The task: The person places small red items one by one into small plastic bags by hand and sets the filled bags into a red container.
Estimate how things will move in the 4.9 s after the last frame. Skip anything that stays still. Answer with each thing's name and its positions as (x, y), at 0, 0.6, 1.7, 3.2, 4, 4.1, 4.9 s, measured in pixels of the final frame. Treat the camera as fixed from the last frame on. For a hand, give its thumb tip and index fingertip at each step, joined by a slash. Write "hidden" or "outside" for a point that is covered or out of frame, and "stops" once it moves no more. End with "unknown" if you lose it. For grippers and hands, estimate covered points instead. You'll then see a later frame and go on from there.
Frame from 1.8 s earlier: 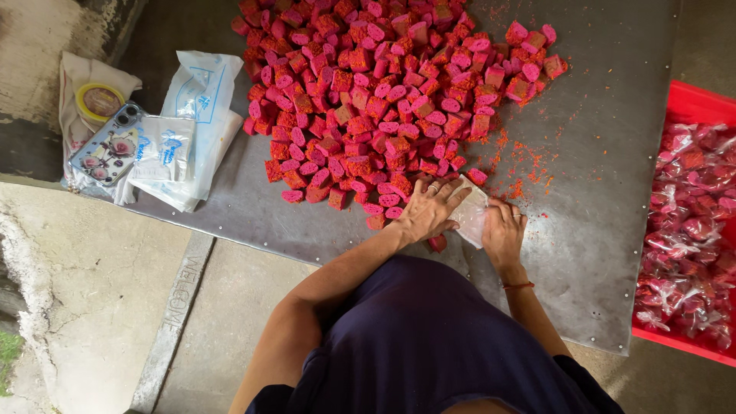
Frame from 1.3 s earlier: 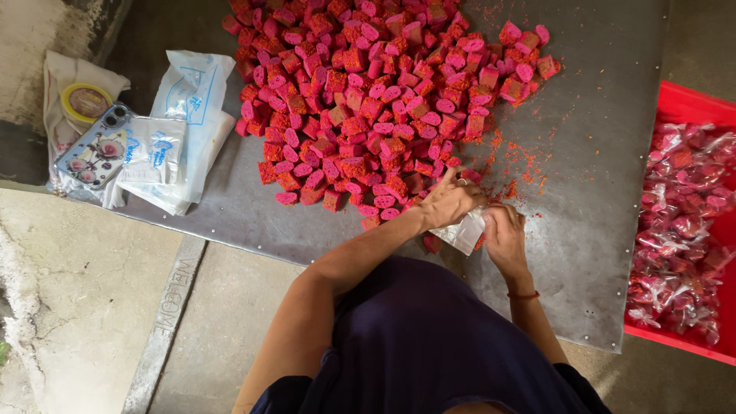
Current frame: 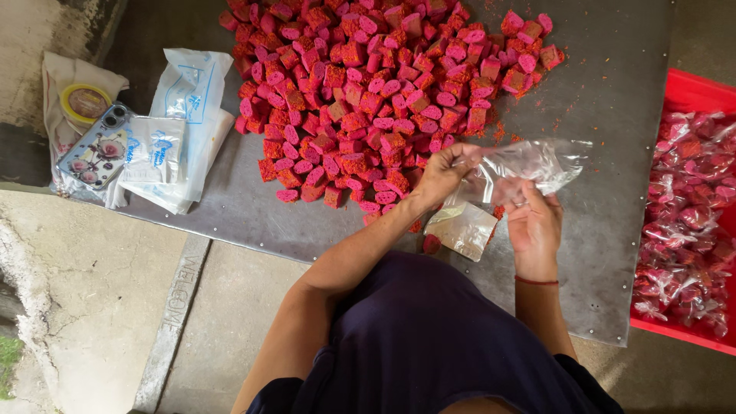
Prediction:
small clear plastic bag: (523, 169) (448, 192) (420, 212) (384, 172) (429, 123) (423, 115) (438, 113)
handful of red and pink pieces: hidden hidden hidden (482, 127) (473, 128) (476, 130) (454, 117)
left hand: (478, 161)/(484, 155) (465, 177)/(457, 162) (426, 189)/(426, 193) (367, 177)/(368, 163) (423, 113)/(440, 70) (411, 109)/(421, 65) (432, 131)/(445, 91)
right hand: (526, 184)/(529, 175) (459, 184)/(449, 178) (440, 193)/(448, 192) (477, 144)/(480, 112) (498, 98)/(465, 94) (499, 103)/(468, 99) (467, 122)/(456, 95)

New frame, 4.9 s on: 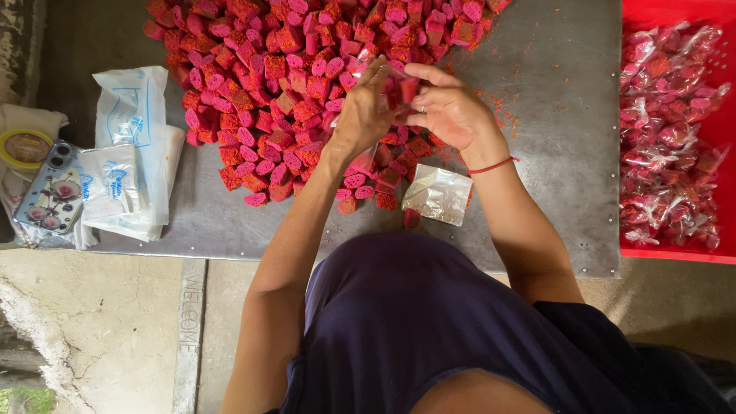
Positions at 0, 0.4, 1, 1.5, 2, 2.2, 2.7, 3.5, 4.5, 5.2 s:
small clear plastic bag: (389, 90) (379, 71) (392, 70) (397, 77) (382, 12) (369, 84) (381, 144) (392, 159) hidden hidden
small clear plastic bag: hidden hidden hidden hidden hidden hidden hidden hidden (376, 178) (399, 162)
handful of red and pink pieces: (405, 91) (391, 62) (390, 87) (394, 87) outside (373, 97) hidden hidden hidden hidden
left hand: (388, 109)/(391, 65) (376, 75)/(392, 26) (373, 60)/(369, 43) (375, 62)/(370, 47) (378, 58)/(373, 40) (348, 51)/(342, 28) (380, 130)/(385, 136) (392, 138)/(393, 132) (371, 155)/(370, 133) (374, 151)/(377, 142)
right hand: (418, 94)/(403, 68) (427, 80)/(411, 56) (421, 62)/(423, 70) (429, 63)/(432, 72) (442, 55)/(436, 59) (413, 58)/(411, 58) (385, 111)/(378, 110) (407, 132)/(403, 125) (686, 21)/(680, 17) (451, 137)/(443, 142)

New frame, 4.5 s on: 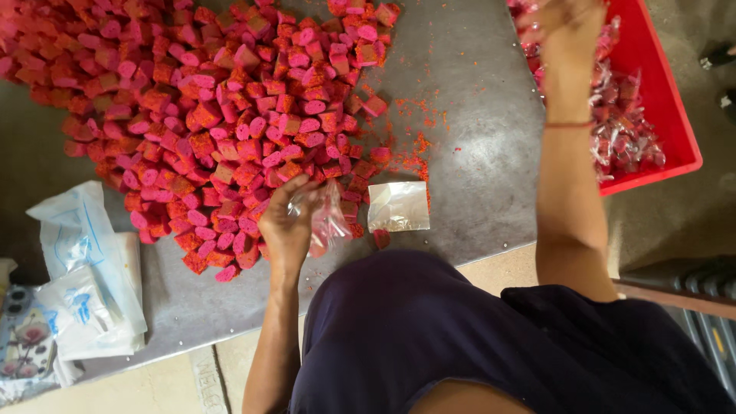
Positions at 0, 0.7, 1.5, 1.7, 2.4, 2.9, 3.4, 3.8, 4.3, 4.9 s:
small clear plastic bag: (325, 215) (341, 194) (338, 211) (278, 211) (276, 212) (265, 213) (261, 166) (285, 126) (289, 126) (303, 112)
handful of red and pink pieces: hidden hidden hidden hidden hidden (360, 124) (372, 102) (337, 126) (320, 120) (303, 108)
left hand: (313, 195)/(305, 175) (312, 193)/(313, 182) (321, 205)/(320, 205) (268, 213)/(265, 202) (277, 232)/(275, 205) (276, 227)/(262, 203) (281, 180)/(256, 150) (313, 140)/(299, 99) (321, 131)/(299, 101) (310, 128)/(301, 87)
right hand: outside (381, 156)/(375, 163) (357, 187)/(348, 179) (356, 141)/(356, 111) (353, 151)/(354, 112) (357, 139)/(360, 116) (395, 85)/(372, 84) (355, 96)/(323, 99) (326, 126)/(312, 107) (331, 107)/(309, 88)

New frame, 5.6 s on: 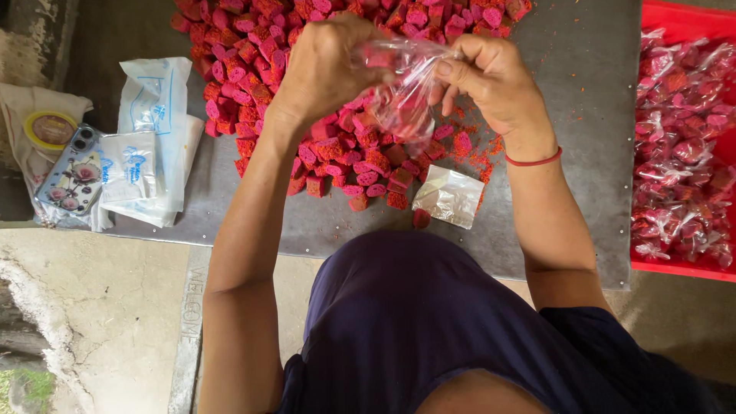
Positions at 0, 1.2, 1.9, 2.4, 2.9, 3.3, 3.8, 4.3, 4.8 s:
small clear plastic bag: (407, 86) (410, 136) (419, 142) hidden hidden hidden hidden hidden hidden
small clear plastic bag: hidden hidden hidden (380, 183) (391, 175) (403, 146) (416, 140) (373, 124) (348, 136)
handful of red and pink pieces: (405, 109) (413, 155) (419, 147) hidden hidden hidden hidden hidden hidden
left hand: (389, 89)/(392, 34) (397, 115)/(407, 97) (412, 126)/(414, 126) (397, 151)/(392, 117) (398, 139)/(399, 122) (389, 120)/(389, 101) (389, 142)/(393, 145) (398, 150)/(398, 151) (362, 143)/(358, 131)
right hand: (442, 69)/(443, 78) (427, 100)/(417, 94) (446, 132)/(447, 129) unknown

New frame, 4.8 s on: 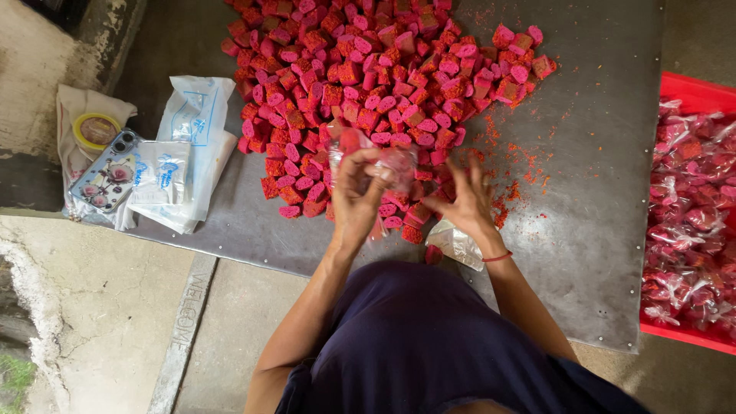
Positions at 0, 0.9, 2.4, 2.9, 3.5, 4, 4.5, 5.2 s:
small clear plastic bag: (377, 169) (343, 178) (349, 179) (357, 157) (393, 126) (390, 133) (432, 147) (457, 120)
handful of red and pink pieces: hidden hidden (469, 147) (495, 138) (468, 141) (460, 147) (460, 146) (455, 105)
left hand: (389, 177)/(387, 166) (351, 184)/(349, 156) (358, 187)/(351, 158) (371, 168)/(364, 134) (430, 147)/(440, 107) (429, 156)/(436, 111) (439, 162)/(440, 120) (449, 127)/(455, 78)
right hand: (429, 200)/(450, 162) (445, 177)/(454, 153) (453, 168)/(468, 148) (528, 119)/(495, 116) (471, 111)/(448, 112) (462, 118)/(442, 122) (468, 123)/(449, 127) (479, 142)/(482, 143)

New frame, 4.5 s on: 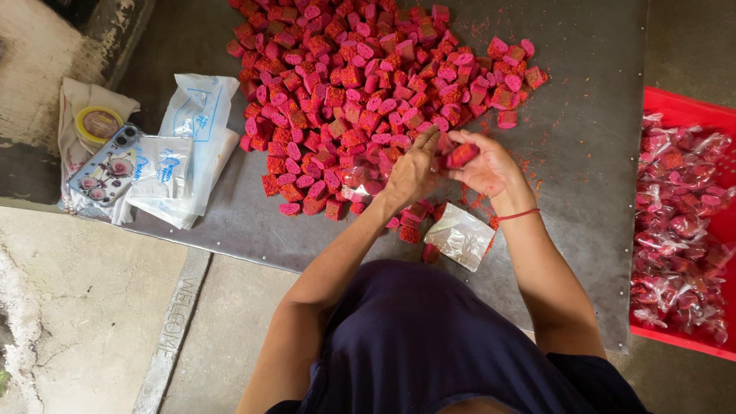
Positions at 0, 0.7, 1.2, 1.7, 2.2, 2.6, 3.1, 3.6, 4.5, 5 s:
small clear plastic bag: (428, 155) (455, 128) (452, 129) (487, 149) (431, 164) (432, 189) (436, 174) (445, 187) hidden hidden
small clear plastic bag: hidden hidden hidden hidden hidden hidden hidden hidden (394, 216) (445, 197)
handful of red and pink pieces: (455, 155) (453, 113) (447, 139) (489, 149) (431, 173) (430, 198) hidden hidden hidden hidden
left hand: (435, 170)/(436, 129) (448, 134)/(454, 88) (431, 113)/(431, 107) (438, 127)/(438, 122) (420, 134)/(417, 130) (431, 178)/(439, 181) (440, 171)/(437, 161) (437, 167)/(438, 166) (412, 192)/(420, 164) (433, 185)/(459, 136)
right hand: (463, 133)/(445, 137) (475, 150)/(478, 151) (481, 129)/(483, 135) (503, 135)/(497, 131) (451, 161)/(449, 158) (446, 172)/(442, 170) (452, 172)/(444, 166) (465, 180)/(465, 179) (725, 144)/(729, 155) (455, 191)/(450, 186)

